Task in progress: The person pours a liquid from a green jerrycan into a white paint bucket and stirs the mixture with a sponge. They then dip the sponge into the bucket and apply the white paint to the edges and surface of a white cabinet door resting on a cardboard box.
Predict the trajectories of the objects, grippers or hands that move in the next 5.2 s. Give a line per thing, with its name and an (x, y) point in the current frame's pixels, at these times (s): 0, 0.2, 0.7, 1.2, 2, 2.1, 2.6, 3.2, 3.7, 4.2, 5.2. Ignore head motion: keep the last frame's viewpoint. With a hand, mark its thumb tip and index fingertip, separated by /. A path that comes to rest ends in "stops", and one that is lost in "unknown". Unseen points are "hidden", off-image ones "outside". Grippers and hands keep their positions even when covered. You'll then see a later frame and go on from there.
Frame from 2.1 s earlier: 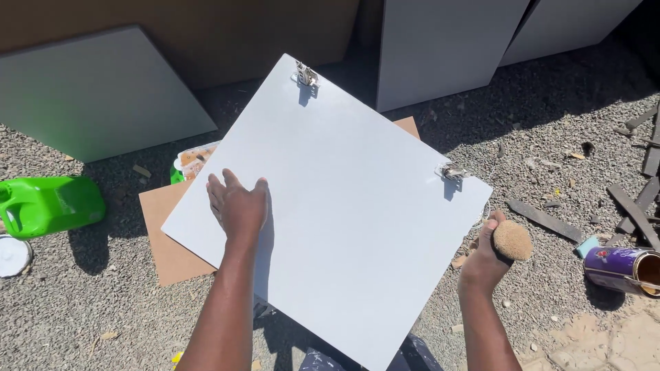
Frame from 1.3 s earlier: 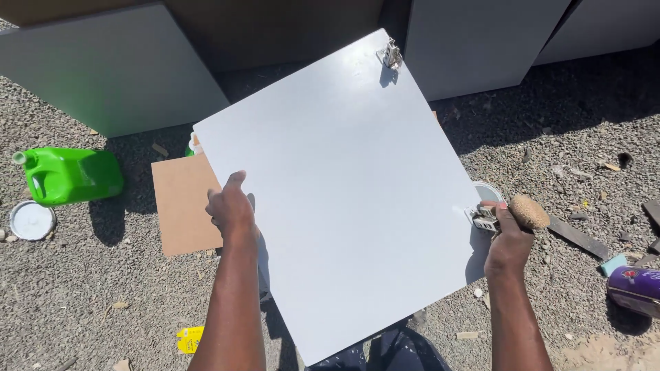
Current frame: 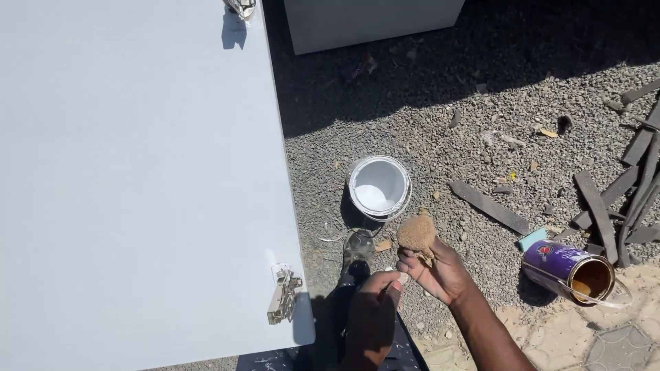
tan sponge pad: (416, 234) (412, 219) (375, 240) (429, 233) (374, 169) (374, 169) (371, 177) (363, 190) (372, 173) (368, 178) (373, 191)
left hand: (396, 284)/(401, 276) (385, 280)/(387, 274) (372, 288)/(367, 277) (371, 228)/(364, 216) (380, 243)/(378, 240) (381, 242)/(379, 238) (376, 239)/(377, 236) (378, 236)/(379, 234) (377, 235)/(377, 233) (369, 240)/(375, 235) (372, 239)/(377, 233)
right hand: (431, 238)/(407, 232) (422, 221)/(408, 212) (385, 233)/(383, 236) (446, 228)/(428, 231) (370, 170)/(378, 174) (373, 173)/(379, 177) (382, 174)/(380, 177) (373, 179)/(373, 187) (372, 176)/(381, 169) (378, 169)/(374, 179) (382, 179)/(380, 187)

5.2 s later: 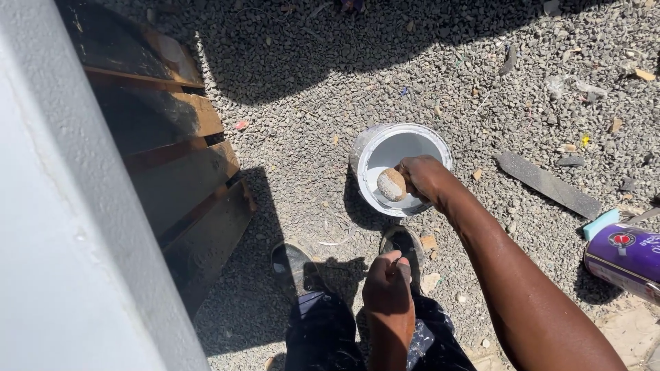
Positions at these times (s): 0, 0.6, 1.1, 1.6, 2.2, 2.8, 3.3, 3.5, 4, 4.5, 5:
tan sponge pad: (392, 184) (388, 180) (382, 204) (424, 260) outside (260, 122) (215, 93) (172, 15) outside hidden outside
left hand: (398, 268)/(403, 253) (385, 255)/(388, 252) (417, 268)/(419, 279) unknown
right hand: (406, 166)/(403, 178) (405, 167)/(401, 176) (387, 182)/(397, 196) (514, 231)/(394, 227) (229, 31)/outside (306, 147)/(286, 102) (242, 131)/(266, 48) (229, 53)/outside outside unknown

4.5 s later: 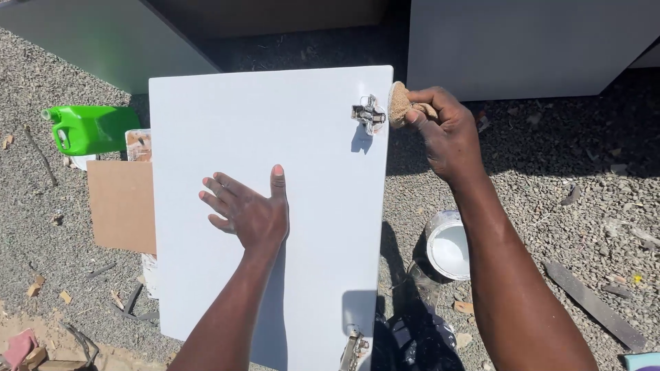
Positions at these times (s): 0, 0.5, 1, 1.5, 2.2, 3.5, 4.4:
tan sponge pad: (399, 104) (393, 170) (381, 149) (374, 161) (390, 236) (385, 320) (380, 277)
left hand: (276, 168)/(214, 179) (275, 168)/(213, 179) (276, 166)/(220, 180) (275, 169)/(217, 179) (304, 195)/(245, 165) (305, 202)/(241, 165) (330, 226)/(288, 172)
right hand: (409, 111)/(405, 102) (402, 179)/(402, 165) (396, 156)/(394, 160) (391, 168)/(378, 165) (396, 245)/(404, 233) (397, 341)/(398, 308) (388, 278)/(385, 264)

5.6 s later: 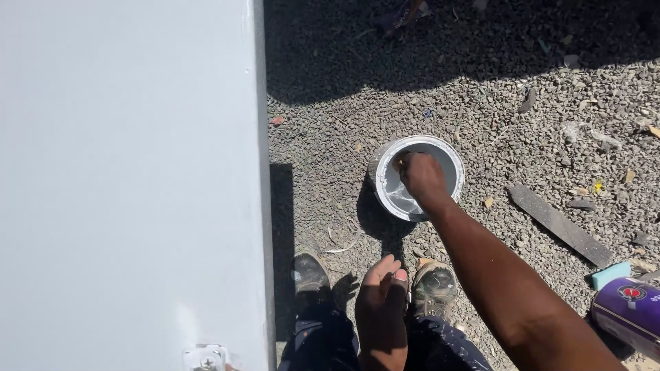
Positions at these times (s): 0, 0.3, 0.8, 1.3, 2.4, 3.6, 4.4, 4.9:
tan sponge pad: (400, 163) (401, 164) (397, 189) (408, 180) outside (277, 168) (372, 205) (270, 57)
left hand: (402, 273)/(391, 255) (395, 267)/(390, 254) (383, 264)/(387, 250) (368, 265)/(381, 251) outside outside outside outside
right hand: (403, 172)/(402, 172) (400, 170)/(407, 176) (409, 182)/(410, 191) (431, 179)/(421, 182) outside (354, 235)/(267, 168) (405, 232)/(390, 150) (303, 132)/(254, 73)

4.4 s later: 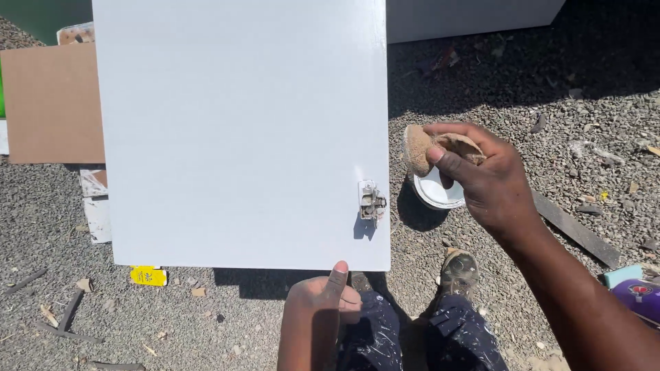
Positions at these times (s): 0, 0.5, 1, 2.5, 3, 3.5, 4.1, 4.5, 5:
white cabinet door with hinges: (245, 118) (245, 118) (245, 118) (245, 118) (245, 118) (245, 118) (245, 118) (245, 118) (262, 96)
tan sponge pad: (419, 149) (385, 104) outside (395, 56) (398, 221) (399, 194) (401, 227) (410, 330) (404, 243)
left hand: (342, 259)/(360, 312) (286, 14)/(222, 13) (291, 23)/(224, 12) (285, 18)/(223, 8) (267, 16)/(226, 20) (323, 139)/(261, 93) (322, 135)/(259, 90) (311, 198)/(264, 166) (262, 219)/(243, 213)
right hand: (428, 153)/(425, 134) (393, 130)/(380, 110) outside (384, 46)/(376, 46) (388, 205)/(378, 212) (406, 180)/(405, 187) (409, 224)/(403, 223) (416, 308)/(400, 304) (429, 263)/(432, 247)

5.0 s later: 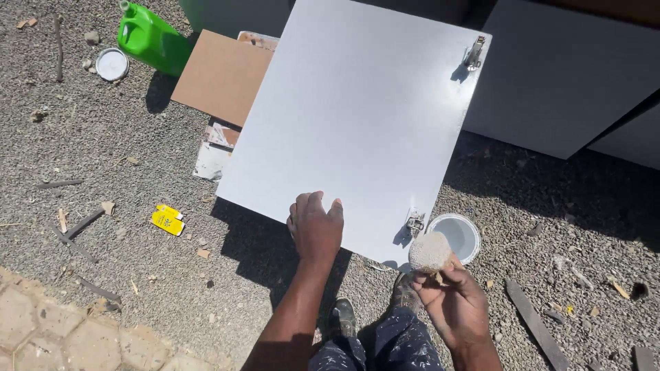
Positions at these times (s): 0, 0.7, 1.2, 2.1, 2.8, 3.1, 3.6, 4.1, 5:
white cabinet door with hinges: (353, 124) (357, 127) (351, 132) (295, 145) (314, 169) stops
tan sponge pad: (430, 253) (443, 200) (435, 183) (441, 32) (464, 243) (450, 233) (449, 228) (440, 233) (440, 239)
left hand: (337, 203)/(322, 194) (258, 123)/(235, 129) (239, 127)/(241, 158) (291, 220)/(300, 243) (388, 272)/(399, 275) (412, 260)/(429, 269) (422, 255)/(432, 264) stops
right hand: (444, 269)/(447, 262) (428, 211)/(464, 221) (433, 199)/(438, 201) (451, 46)/(450, 39) (475, 240)/(472, 249) (446, 232)/(456, 230) (447, 231)/(447, 236) stops

